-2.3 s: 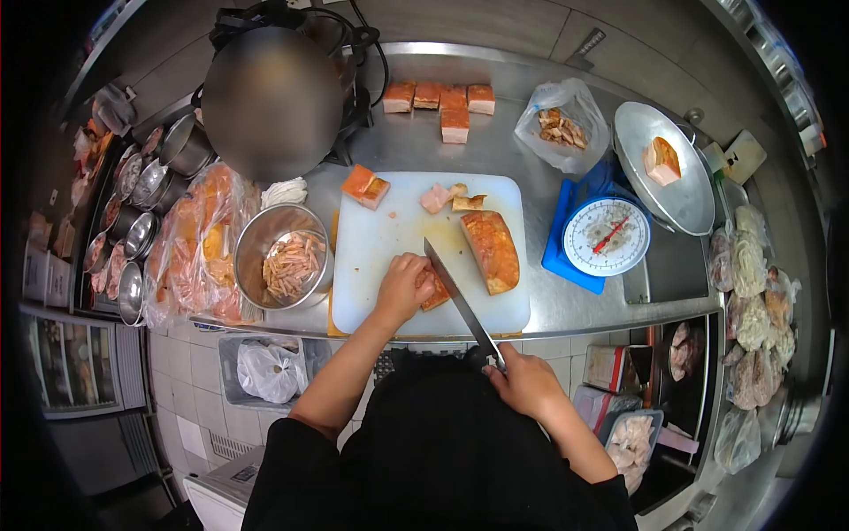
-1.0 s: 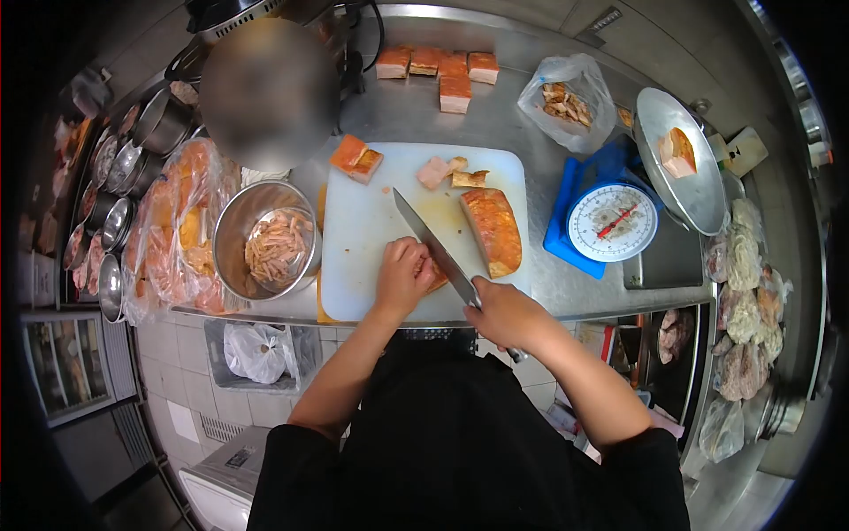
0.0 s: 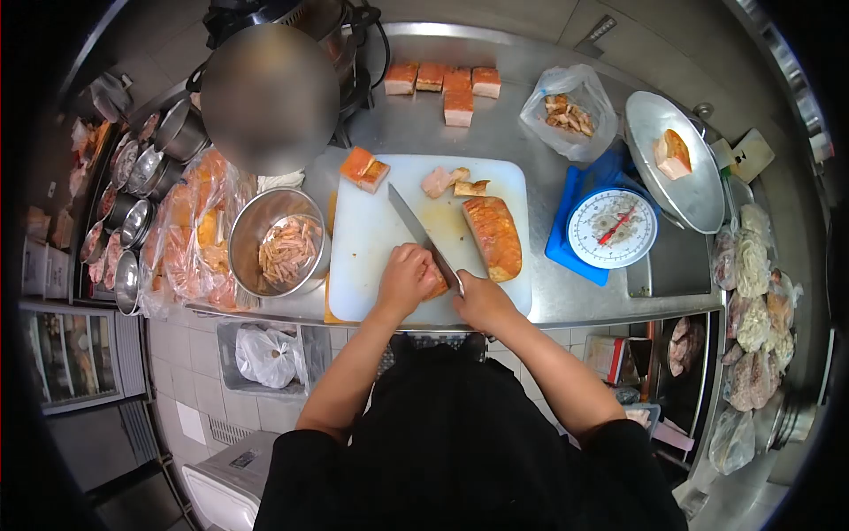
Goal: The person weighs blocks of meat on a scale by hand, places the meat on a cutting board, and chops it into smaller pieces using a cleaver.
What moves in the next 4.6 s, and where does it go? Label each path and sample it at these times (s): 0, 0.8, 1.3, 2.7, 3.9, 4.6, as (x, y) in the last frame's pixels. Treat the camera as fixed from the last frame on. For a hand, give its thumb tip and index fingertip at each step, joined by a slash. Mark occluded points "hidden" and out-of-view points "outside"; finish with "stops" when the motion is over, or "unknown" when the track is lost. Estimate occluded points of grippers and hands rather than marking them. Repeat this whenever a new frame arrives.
steel cleaver: (426, 239) (509, 227) (580, 210) (576, 293) (587, 307) (580, 319)
roast pork block: (434, 281) (434, 285) (434, 287) (697, 150) (664, 146) (661, 148)
pale pork belly slice: hidden hidden (525, 310) hidden hidden (417, 205)
left hand: (432, 267)/(428, 258) (422, 203)/(483, 215) (521, 311)/(540, 296) (712, 144)/(687, 119) (696, 128)/(660, 102) (688, 168)/(670, 119)
right hand: (457, 295)/(461, 285) (513, 297)/(511, 292) (570, 285)/(570, 274) (580, 364)/(575, 353) (596, 369)/(590, 355) (589, 370)/(583, 359)

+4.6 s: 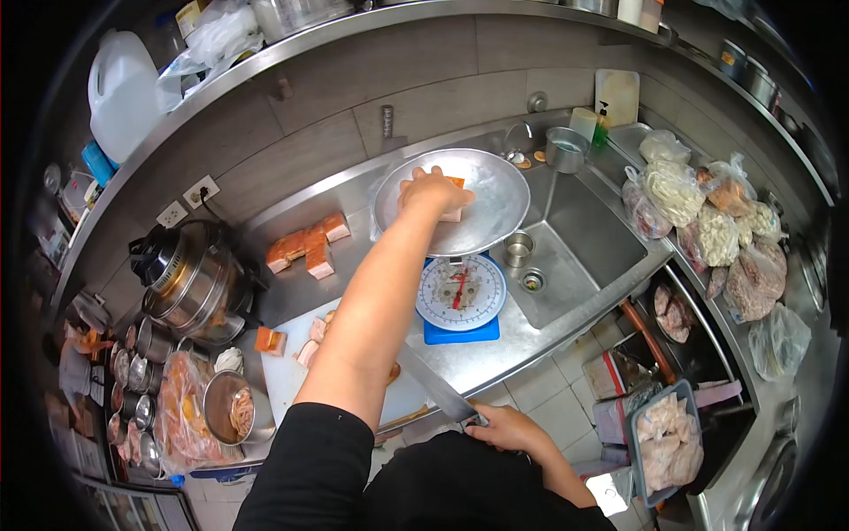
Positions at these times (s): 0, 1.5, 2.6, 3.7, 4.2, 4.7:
steel cleaver: (438, 388) (355, 379) (364, 386) stops
roast pork block: (424, 206) (315, 401) (328, 406) (303, 397) (312, 412) (313, 406)
roast pork block: (452, 199) (301, 387) (322, 390) (299, 381) (302, 396) (305, 393)
left hand: (465, 197)/(433, 167) (268, 378)/(261, 363) (335, 415)/(307, 374) (315, 402)/(293, 374) (325, 420)/(286, 386) (327, 424)/(289, 374)
right hand: (467, 426)/(470, 417) (386, 425)/(396, 419) (398, 421)/(406, 412) (392, 420)/(402, 411) stops

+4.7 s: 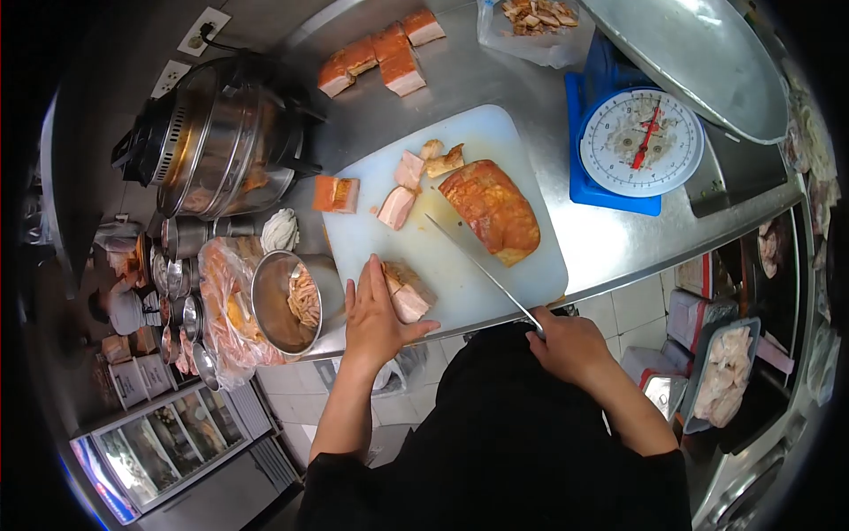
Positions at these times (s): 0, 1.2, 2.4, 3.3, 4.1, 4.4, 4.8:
steel cleaver: (486, 271) (427, 319) (403, 295) (413, 299) (411, 283) (413, 281) (430, 282)
left hand: (430, 325)/(371, 254) (416, 309)/(386, 256) (402, 279)/(387, 261) (394, 274)/(387, 263) (389, 269)/(382, 257) (390, 271)/(383, 259) (387, 280)/(368, 259)
right hand: (533, 333)/(539, 318) (492, 387)/(496, 378) (458, 363)/(467, 352) (470, 366)/(472, 351) (465, 350)/(468, 336) (464, 346)/(470, 332) (482, 334)/(486, 324)

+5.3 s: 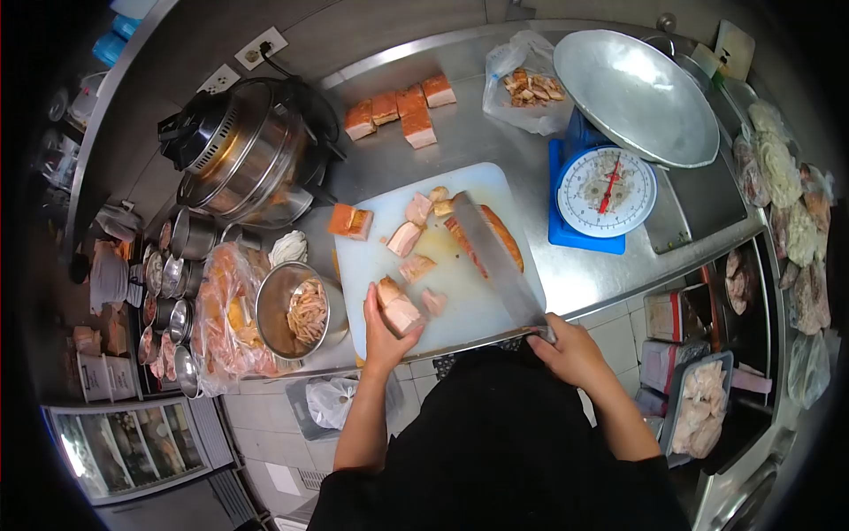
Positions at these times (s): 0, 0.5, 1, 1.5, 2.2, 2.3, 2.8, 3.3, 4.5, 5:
steel cleaver: (497, 262) (549, 263) (558, 283) (540, 271) (491, 296) (494, 294) (495, 292) (495, 292) (494, 292) (402, 285)
roast pork block: (402, 315) (412, 183) (400, 148) (392, 139) stops
roast pork block: (389, 292) (397, 169) (395, 134) (387, 125) stops
browned pork trimming: (417, 267) (417, 267) (417, 267) (417, 267) (420, 267) (419, 267) (437, 302) (439, 314) (430, 300) (427, 301)
left hand: (421, 326)/(371, 281) (413, 185)/(370, 142) (396, 153)/(388, 108) (387, 135)/(364, 109) (401, 270)/(394, 266) (403, 272)/(399, 268) (418, 300)/(415, 287) (433, 306)/(421, 301) (431, 309)/(426, 302) (417, 307)/(413, 300)
right hand: (531, 337)/(539, 327) (561, 333)/(564, 329) (564, 351)/(569, 350) (548, 345)/(556, 345) (535, 350)/(541, 325) (538, 345)/(545, 322) (540, 343)/(543, 319) (538, 344)/(542, 320) (540, 343)/(543, 323) (457, 301)/(455, 289)

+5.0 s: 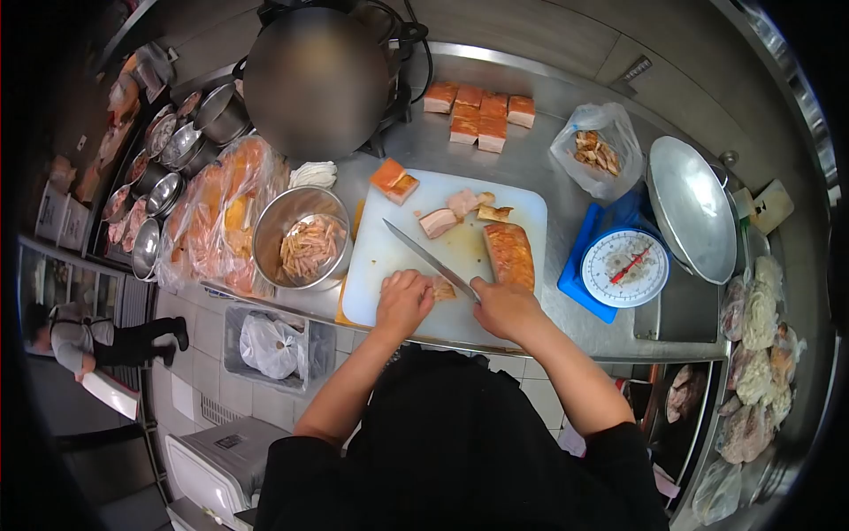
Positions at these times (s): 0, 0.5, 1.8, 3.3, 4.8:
steel cleaver: (435, 263) (418, 255) (406, 261) (395, 308) (530, 321)
large roast pork slab: (511, 258) (511, 258) (511, 258) (511, 258) (476, 288)
left hand: (429, 289)/(430, 281) (427, 289)/(427, 283) (419, 292)/(418, 287) (338, 229)/(336, 210) (460, 262)/(453, 244)
right hand: (481, 300)/(481, 289) (460, 305)/(464, 292) (447, 307)/(448, 287) (435, 359)/(435, 349) (546, 381)/(550, 370)

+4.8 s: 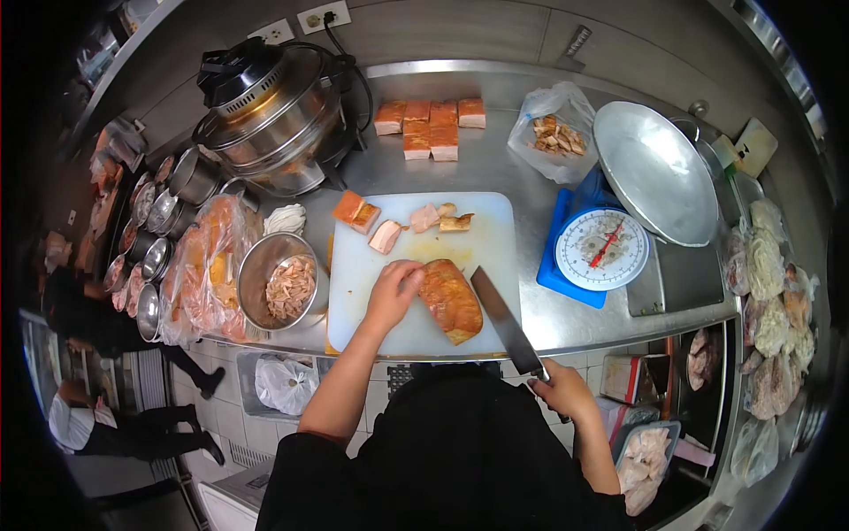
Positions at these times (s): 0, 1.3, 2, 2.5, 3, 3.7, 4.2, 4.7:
steel cleaver: (507, 324) (511, 306) (472, 291) (470, 292) (474, 295) (461, 284) (461, 276) (482, 287)
large roast pork slab: (450, 300) (446, 300) (451, 302) (452, 302) (454, 303) (455, 303) (451, 308) (426, 315)
left hand: (425, 278)/(417, 262) (396, 254)/(424, 251) (424, 264)/(429, 257) (425, 265)/(432, 256) (443, 283)/(436, 268) (442, 288)/(434, 270) (438, 284)/(432, 266) (440, 307)/(411, 256)
right hand: (532, 381)/(537, 369) (529, 361)/(533, 352) (509, 344)/(519, 331) (505, 345)/(514, 333) (509, 350)/(521, 337) (497, 337)/(501, 327) (495, 316)/(498, 309) (512, 332)/(513, 325)

